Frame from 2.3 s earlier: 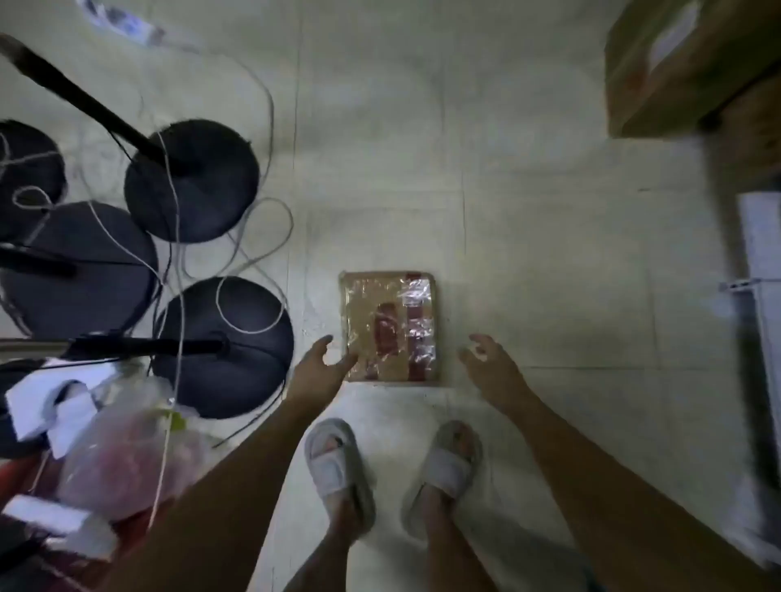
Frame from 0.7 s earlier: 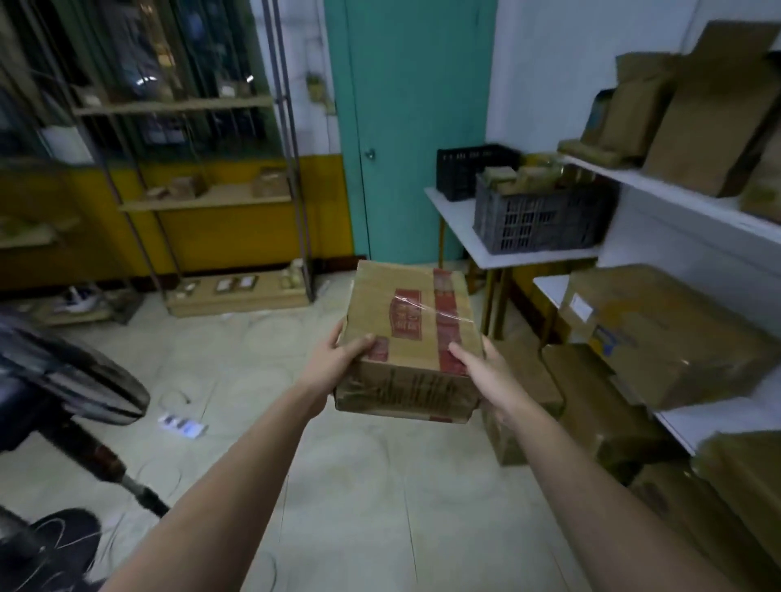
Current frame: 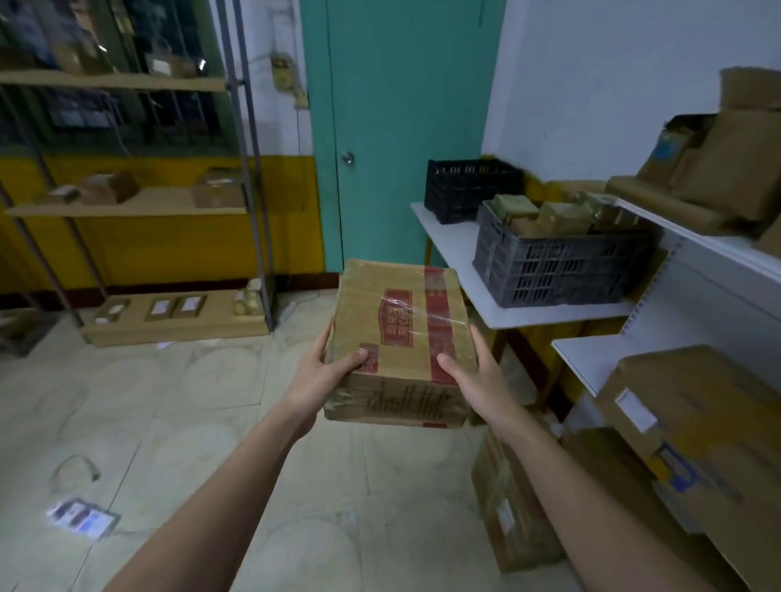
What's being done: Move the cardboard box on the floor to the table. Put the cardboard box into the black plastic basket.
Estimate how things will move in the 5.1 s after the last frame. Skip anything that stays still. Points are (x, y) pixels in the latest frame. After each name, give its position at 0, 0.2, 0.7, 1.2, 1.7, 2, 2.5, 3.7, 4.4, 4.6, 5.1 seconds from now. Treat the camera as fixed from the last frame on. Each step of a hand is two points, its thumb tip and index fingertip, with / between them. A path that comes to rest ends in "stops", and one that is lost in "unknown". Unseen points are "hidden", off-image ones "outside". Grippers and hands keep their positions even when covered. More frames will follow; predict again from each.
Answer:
cardboard box with red tape: (398, 339) (400, 287) (367, 215) (335, 179) (370, 168) (395, 179) (437, 199) (460, 209) (459, 189) (459, 191) (452, 187)
left hand: (371, 349)/(345, 312) (378, 293)/(353, 268) (354, 215)/(333, 203) (322, 178)/(310, 168) (358, 163)/(349, 158) (381, 174)/(380, 166) (421, 194)/(433, 193) (445, 210)/(456, 204) (451, 195)/(458, 204) (453, 193)/(455, 201) (450, 187)/(456, 194)
right hand: (438, 349)/(463, 319) (433, 293)/(452, 273) (388, 216)/(397, 206) (352, 183)/(358, 175) (384, 174)/(395, 173) (405, 178)/(416, 190) (445, 204)/(455, 214) (457, 217)/(465, 221) (454, 184)/(466, 189) (445, 192)/(456, 195) (455, 187)/(466, 192)

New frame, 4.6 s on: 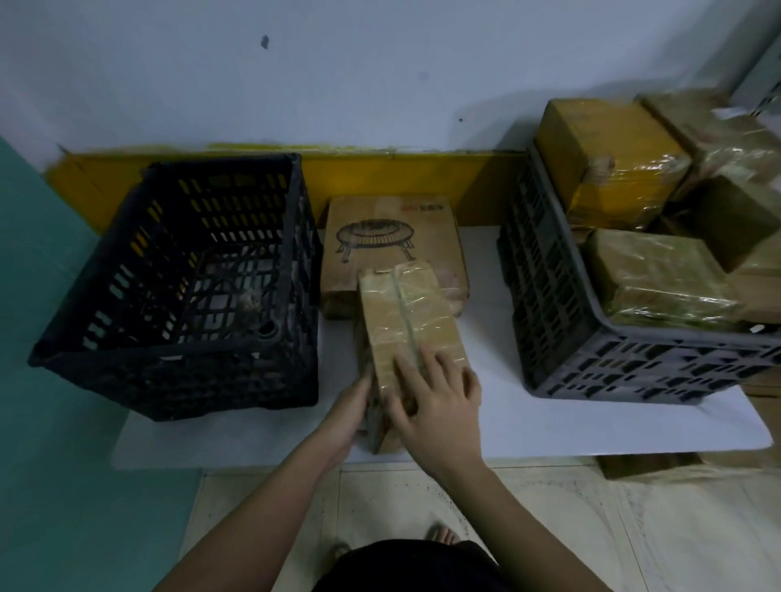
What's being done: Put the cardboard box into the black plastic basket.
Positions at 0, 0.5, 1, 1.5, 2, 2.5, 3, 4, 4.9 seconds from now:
cardboard box with red tape: (409, 348) (381, 357) (400, 353) (392, 362) (417, 346) (416, 211) (295, 137) (222, 231) (234, 256)
left hand: (379, 362)/(397, 369) (364, 364)/(360, 351) (356, 359)/(345, 334) (374, 360)/(344, 343) (372, 354)/(350, 332) (372, 221)/(371, 207) (232, 142)/(208, 131) (198, 267)/(163, 217) (198, 298)/(195, 250)
right hand: (391, 394)/(399, 361) (418, 360)/(427, 331) (385, 375)/(410, 336) (452, 364)/(470, 342) (487, 345)/(484, 332) (487, 208)/(500, 196) (363, 137)/(387, 103) (248, 222)/(256, 196) (231, 295)/(251, 240)

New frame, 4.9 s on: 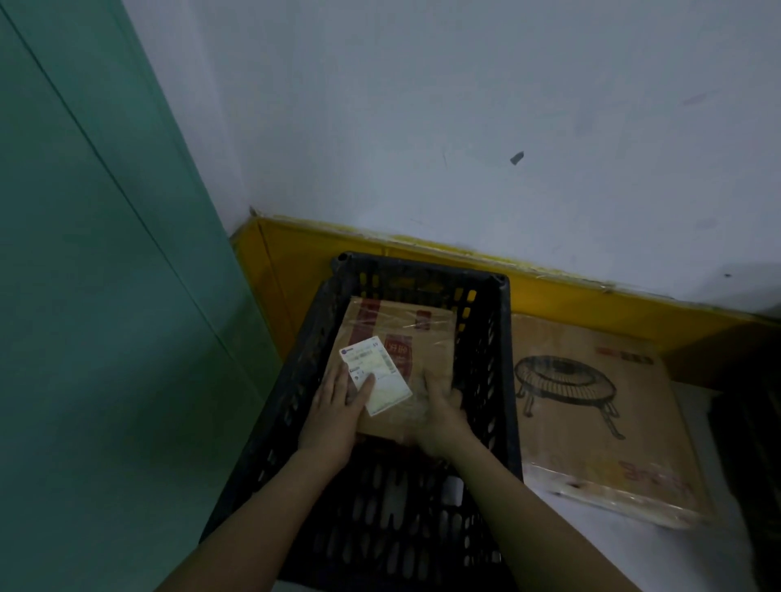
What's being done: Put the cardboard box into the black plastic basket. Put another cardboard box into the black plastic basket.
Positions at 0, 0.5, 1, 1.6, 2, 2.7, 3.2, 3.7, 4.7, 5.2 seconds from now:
cardboard box with red tape: (393, 366) (392, 366) (394, 372) (410, 388) stops
flat cardboard box with grill drawing: (600, 413) (600, 413) (600, 413) (600, 413) (615, 422) (591, 412) (670, 417) (672, 406) (676, 463) (601, 480)
left hand: (357, 425)/(366, 367) (365, 434)/(367, 367) (393, 393)/(382, 349) (615, 342)/(603, 324) (588, 418)/(570, 402) (551, 456)/(500, 422) (604, 482)/(597, 457) (712, 399)/(688, 371) (676, 465)/(587, 425) (570, 509)/(531, 478)
right hand: (399, 440)/(428, 365) (397, 437)/(422, 376) (434, 399)/(431, 391) (707, 365)/(692, 360) (728, 454)/(724, 450) (700, 493)/(697, 468) outside (695, 477)/(703, 424) (667, 536)/(655, 472) (732, 551)/(740, 535)

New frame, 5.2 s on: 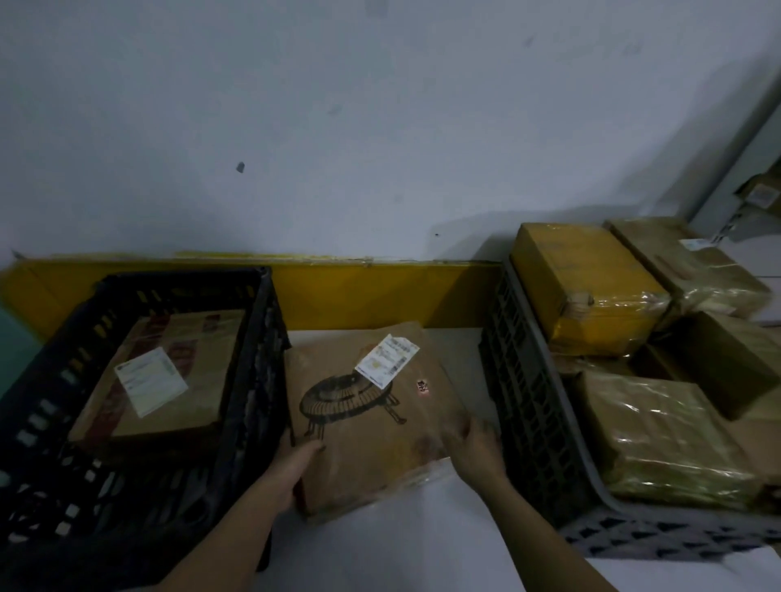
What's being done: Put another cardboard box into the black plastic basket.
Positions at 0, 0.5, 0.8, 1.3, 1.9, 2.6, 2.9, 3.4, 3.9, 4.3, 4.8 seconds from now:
flat cardboard box with grill drawing: (372, 415) (376, 420) (378, 421) (383, 402) (391, 366) (406, 280) (340, 245) (153, 279) (110, 365) (80, 375) (95, 356)
left hand: (329, 442)/(312, 430) (327, 459)/(306, 433) (344, 459)/(303, 439) (338, 454)/(302, 418) (338, 430)/(301, 390) (317, 312)/(285, 289) (236, 280)/(210, 262) (21, 321)/outside (22, 384)/(6, 384) (67, 448)/(83, 391) (77, 438)/(54, 374)
right hand: (446, 431)/(463, 420) (440, 460)/(463, 443) (441, 455)/(469, 442) (442, 431)/(469, 430) (455, 391)/(482, 382) (478, 313)/(495, 318) (426, 276)/(445, 277) (271, 284)/(298, 262) (167, 354)/(226, 308) (131, 387)/(198, 321) (152, 363)/(196, 313)

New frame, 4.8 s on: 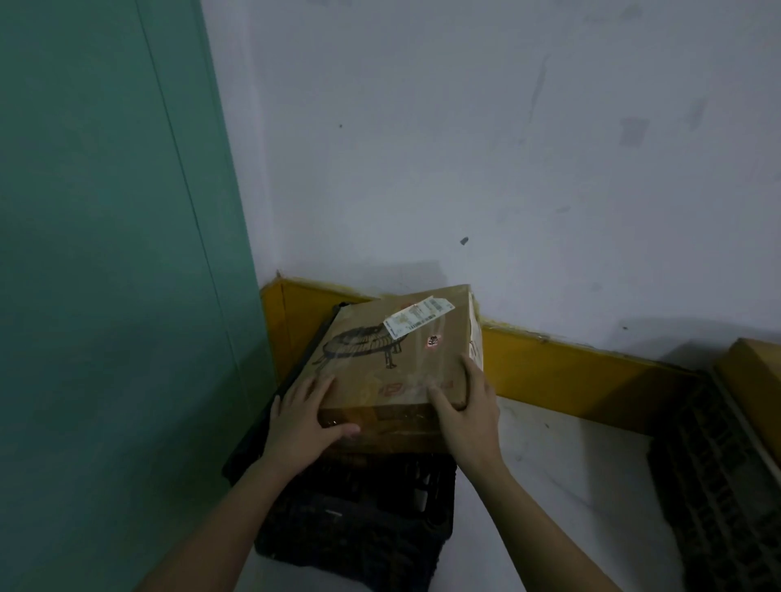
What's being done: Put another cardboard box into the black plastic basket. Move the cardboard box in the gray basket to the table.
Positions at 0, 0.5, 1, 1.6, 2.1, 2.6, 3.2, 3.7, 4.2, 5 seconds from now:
flat cardboard box with grill drawing: (388, 366) (391, 340) (368, 334) (356, 363) (355, 363) (359, 371) (310, 329) stops
left hand: (360, 424)/(334, 370) (353, 394)/(314, 339) (315, 359)/(280, 329) (287, 355)/(273, 336) (286, 358)/(275, 336) (403, 339)/(390, 312) (534, 451)/(520, 405) (429, 491)/(446, 439) (440, 464)/(432, 415) outside
right hand: (430, 383)/(459, 352) (446, 376)/(473, 349) (433, 377)/(454, 355) (411, 418)/(417, 395) (409, 421)/(417, 396) (461, 384)/(458, 384) (612, 449)/(600, 440) (437, 549)/(433, 477) (501, 489)/(491, 464) outside

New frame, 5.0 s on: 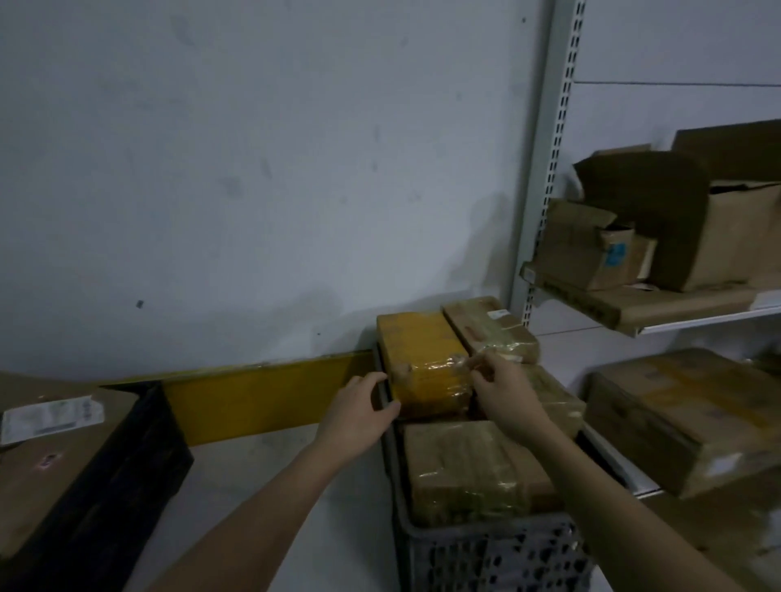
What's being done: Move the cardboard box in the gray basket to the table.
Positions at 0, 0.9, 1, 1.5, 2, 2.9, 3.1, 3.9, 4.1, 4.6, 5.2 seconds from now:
yellow taped box: (422, 360) (422, 360) (422, 360) (422, 354) (399, 283) (222, 443) (211, 495) (201, 497) (197, 477) (203, 455) (199, 455)
small brown box with white sticker: (491, 332) (491, 332) (491, 332) (483, 329) (477, 264) (313, 399) (300, 460) (278, 488) (271, 468) (270, 446) (265, 444)
left hand: (401, 397)/(387, 368) (461, 379)/(433, 331) (457, 389)/(436, 332) (447, 386)/(436, 332) (426, 314)/(412, 259) (245, 499)/(231, 423) (224, 560)/(217, 484) (219, 542)/(215, 486) (211, 510)/(213, 461) (208, 483)/(218, 438) (225, 491)/(222, 430)
right hand: (469, 370)/(463, 370) (470, 336)/(498, 312) (464, 344)/(488, 319) (467, 344)/(484, 327) (469, 276)/(478, 262) (282, 419)/(299, 397) (263, 471)/(283, 455) (268, 523)/(289, 497) (265, 502)/(286, 471) (285, 475)/(287, 457) (291, 453)/(294, 450)

